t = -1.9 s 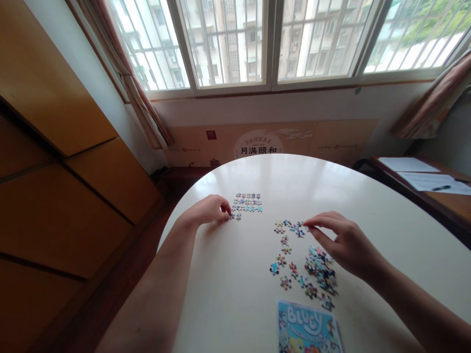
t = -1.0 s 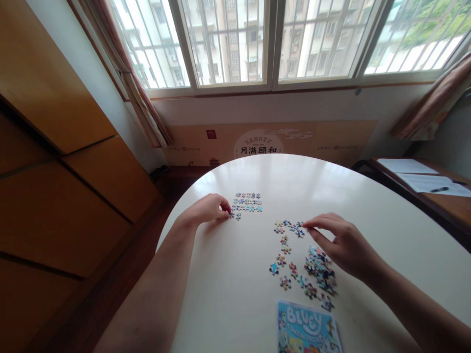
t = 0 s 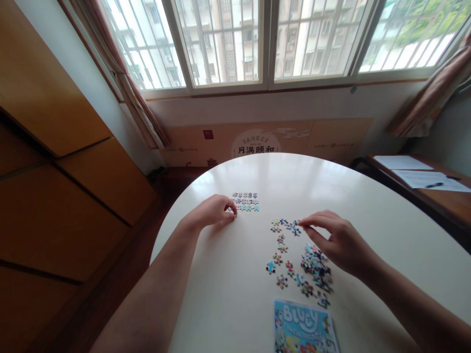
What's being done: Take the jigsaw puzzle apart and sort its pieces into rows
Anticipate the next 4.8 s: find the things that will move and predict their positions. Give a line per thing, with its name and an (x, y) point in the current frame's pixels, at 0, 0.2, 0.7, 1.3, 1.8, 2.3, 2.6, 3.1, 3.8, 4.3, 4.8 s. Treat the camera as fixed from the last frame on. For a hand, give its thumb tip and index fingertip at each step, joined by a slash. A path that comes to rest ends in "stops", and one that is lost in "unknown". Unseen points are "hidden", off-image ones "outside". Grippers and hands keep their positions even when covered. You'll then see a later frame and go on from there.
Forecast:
orange multicolored puzzle piece: (282, 281) (282, 281) (282, 281) (282, 281) (282, 281) (282, 281) (282, 280) (283, 271) stops
left hand: (234, 218)/(236, 216) (234, 212)/(234, 211) (236, 210)/(236, 211) (277, 249)/(276, 250) (270, 264)/(258, 255) (273, 258)/(257, 251) (281, 274)/(262, 261) (280, 268)/(265, 259) (283, 259)/(268, 255) (283, 256)/(269, 254) (259, 216)/(244, 220)
right hand: (307, 230)/(299, 229) (308, 229)/(300, 228) (308, 228)/(300, 228) (314, 241)/(300, 246) (314, 253)/(298, 261) (315, 260)/(298, 270) (314, 259)/(298, 268) (318, 264)/(306, 277) (313, 284)/(310, 292) (333, 295)/(322, 300) (336, 297)/(335, 303)

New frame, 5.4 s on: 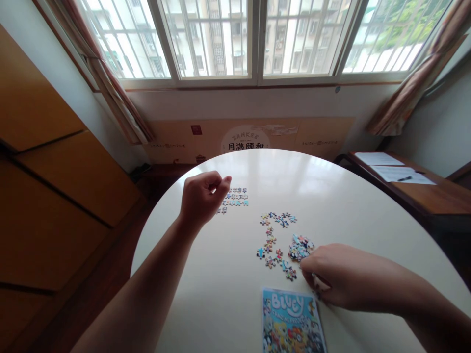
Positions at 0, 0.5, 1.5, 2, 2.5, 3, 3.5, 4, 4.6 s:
dark multicolored puzzle piece: (316, 288) (284, 259) (240, 219) (239, 216) (233, 211) (232, 211) (230, 210) (230, 210) hidden
left hand: (228, 179)/(213, 198) (249, 195)/(234, 211) (241, 218)/(239, 222) (236, 210)/(236, 209) (233, 212)/(235, 212) (231, 210)/(232, 210) (229, 207)/(229, 206) (229, 204)/(229, 207) (262, 225)/(254, 228)
right hand: (328, 286)/(322, 292) (342, 308)/(334, 307) (299, 211)/(297, 218) (296, 216)/(296, 224) (295, 218)/(295, 226) (294, 220)/(294, 229) (294, 220)/(294, 229) (306, 204)/(301, 207) (309, 228)/(301, 227)

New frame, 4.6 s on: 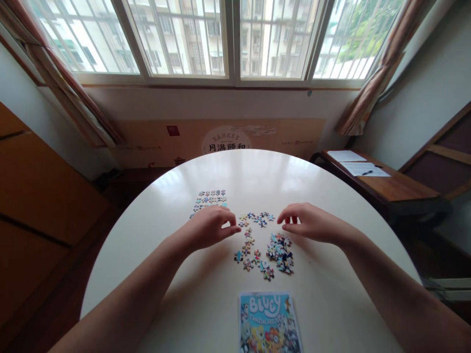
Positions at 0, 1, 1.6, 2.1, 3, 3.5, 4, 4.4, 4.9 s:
light blue puzzle piece: (274, 238) (274, 238) (273, 237) (268, 224) (226, 222) (226, 221) (224, 217) (225, 215) hidden
left hand: (239, 230)/(232, 233) (238, 230)/(232, 233) (238, 229)/(231, 232) (249, 231)/(248, 228) (225, 219)/(231, 219) (227, 225)/(226, 222) (221, 217)/(224, 217) (221, 215)/(223, 215) (240, 219)/(237, 219)
right hand: (286, 227)/(279, 227) (283, 230)/(278, 232) (280, 239)/(273, 240) (269, 226)/(269, 226) (269, 234)/(261, 234) (270, 232)/(262, 232) (274, 225)/(267, 225) (285, 230)/(279, 231) (283, 250)/(278, 248)

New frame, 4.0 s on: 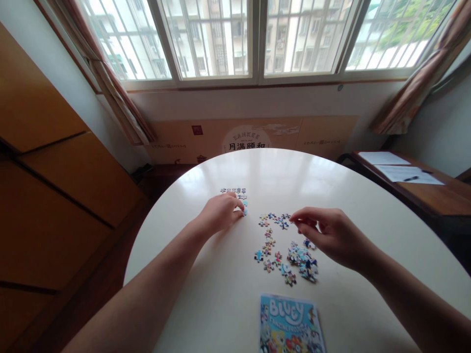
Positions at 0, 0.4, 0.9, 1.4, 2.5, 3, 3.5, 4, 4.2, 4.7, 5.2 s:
turquoise patterned puzzle piece: hidden hidden (300, 250) (289, 230) (237, 211) stops
left hand: (241, 213)/(244, 213) (241, 211)/(243, 211) (261, 216)/(258, 216) (275, 228)/(275, 226) (238, 209)/(240, 208) (229, 207)/(233, 206) (234, 214)/(239, 212) (234, 214)/(238, 208) (234, 215)/(239, 212) (231, 208)/(234, 204) (243, 216)/(246, 214)
right hand: (298, 226)/(290, 225) (310, 232)/(302, 233) (306, 253)/(301, 250) (292, 230)/(293, 233) (297, 219)/(290, 219) stops

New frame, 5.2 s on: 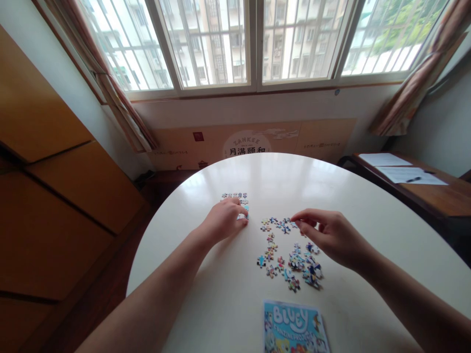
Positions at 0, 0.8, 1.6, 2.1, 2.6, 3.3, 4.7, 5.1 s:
purple and blue puzzle piece: hidden hidden (323, 261) (289, 233) (235, 224) (243, 234) (245, 225) (245, 225)
left hand: (245, 221)/(248, 219) (255, 222)/(256, 220) (264, 232)/(264, 234) (287, 239)/(290, 238) (237, 222)/(242, 223) (239, 236)/(243, 237) (242, 228)/(243, 228) (241, 227)/(243, 228)
right hand: (297, 225)/(290, 225) (323, 254)/(311, 254) (332, 260)/(330, 265) (291, 238)/(293, 240) (295, 227)/(291, 229) (295, 229)/(291, 231) (302, 221)/(297, 222) (304, 217)/(299, 218)

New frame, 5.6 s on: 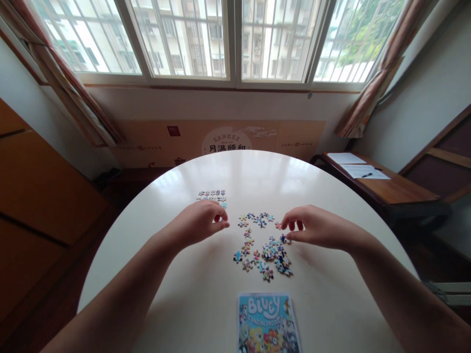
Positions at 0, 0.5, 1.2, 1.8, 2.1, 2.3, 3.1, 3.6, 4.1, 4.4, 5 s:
dark blue patterned puzzle piece: (286, 239) (285, 238) (286, 233) (288, 235) (290, 239) (290, 239) (294, 241) (294, 242) (260, 228) (255, 238) (208, 229)
left hand: (227, 225)/(225, 226) (231, 229)/(230, 231) (232, 233)/(229, 236) (219, 254)/(210, 256) (210, 254)/(200, 255) (200, 240)/(192, 241) (206, 250)/(201, 252) (214, 248)/(204, 249) (256, 235)/(255, 232) (252, 237)/(257, 235) (208, 231)/(206, 228)
right hand: (289, 237)/(285, 235) (294, 239)/(290, 242) (296, 222)/(294, 225) (297, 240)/(289, 241) (299, 242)/(297, 245) (299, 242)/(294, 243) (302, 246)/(295, 246) (301, 247)/(299, 247) (263, 236)/(256, 228) (261, 240)/(260, 233) (272, 236)/(270, 243)

